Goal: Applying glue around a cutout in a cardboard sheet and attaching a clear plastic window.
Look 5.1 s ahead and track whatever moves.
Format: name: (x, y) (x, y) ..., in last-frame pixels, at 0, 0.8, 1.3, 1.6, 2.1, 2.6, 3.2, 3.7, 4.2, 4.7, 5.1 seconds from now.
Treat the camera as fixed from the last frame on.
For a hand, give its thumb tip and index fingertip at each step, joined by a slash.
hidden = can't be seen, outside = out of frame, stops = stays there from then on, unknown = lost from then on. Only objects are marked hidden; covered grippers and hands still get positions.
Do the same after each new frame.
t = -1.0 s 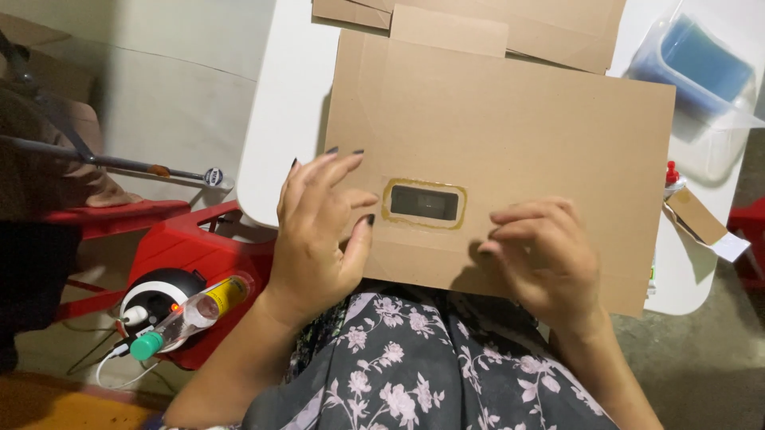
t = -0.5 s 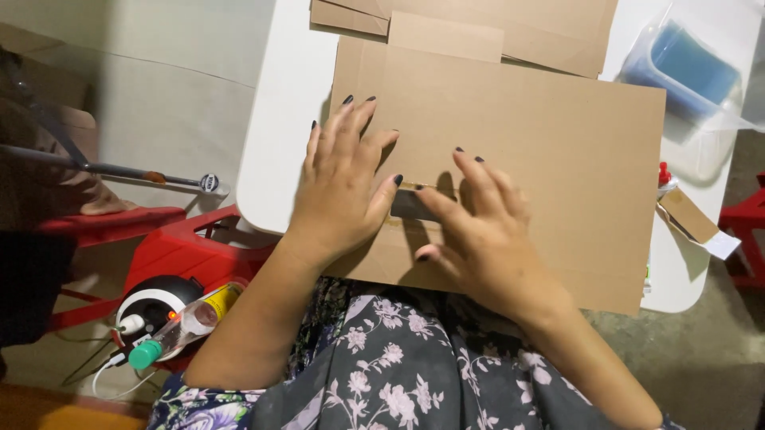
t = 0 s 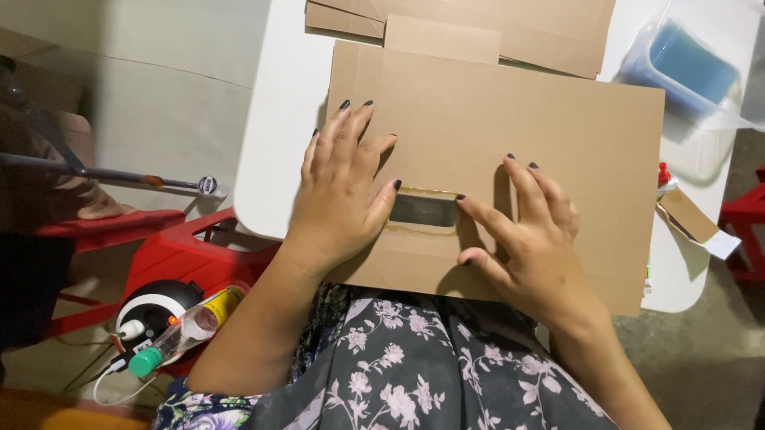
left hand: (389, 187)/(392, 143) (384, 182)/(392, 143) (383, 184)/(391, 142) (371, 185)/(389, 148) (402, 283)/(397, 238) (379, 221)/(381, 177) (365, 216)/(381, 193) (368, 212)/(381, 195) stops
right hand: (461, 256)/(465, 207) (464, 258)/(469, 206) (404, 257)/(408, 197) (463, 269)/(467, 214) (452, 300)/(453, 243) (459, 281)/(474, 209) (454, 281)/(465, 205) (455, 275)/(465, 203) stops

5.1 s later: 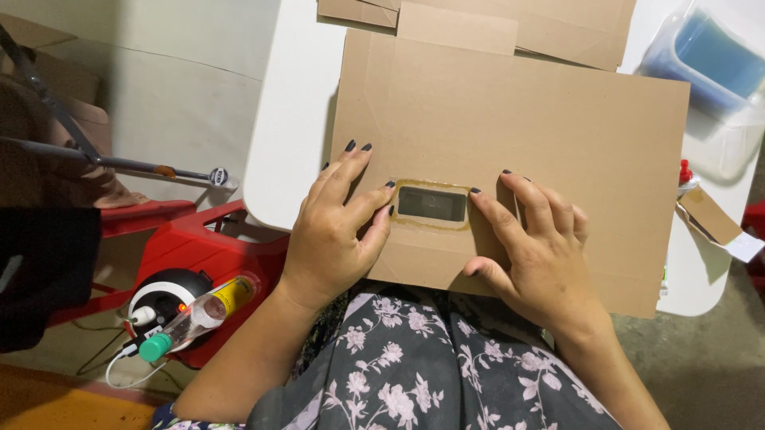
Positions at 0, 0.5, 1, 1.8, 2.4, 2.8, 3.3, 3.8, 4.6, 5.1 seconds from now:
left hand: (380, 203)/(389, 191) (378, 204)/(389, 193) (380, 209)/(391, 182) (382, 208)/(394, 185) (385, 209)/(395, 184) (389, 212)/(393, 185) (390, 212)/(392, 186) (390, 212)/(394, 188) (392, 214)/(402, 183) (372, 208)/(337, 139)
right hand: (464, 268)/(478, 197) (464, 269)/(477, 197) (468, 287)/(476, 216) (457, 270)/(474, 198) (442, 287)/(453, 211) (431, 298)/(437, 229) (463, 285)/(473, 228) (462, 258)/(482, 192) (412, 252)/(429, 185) (592, 212)/(627, 175)

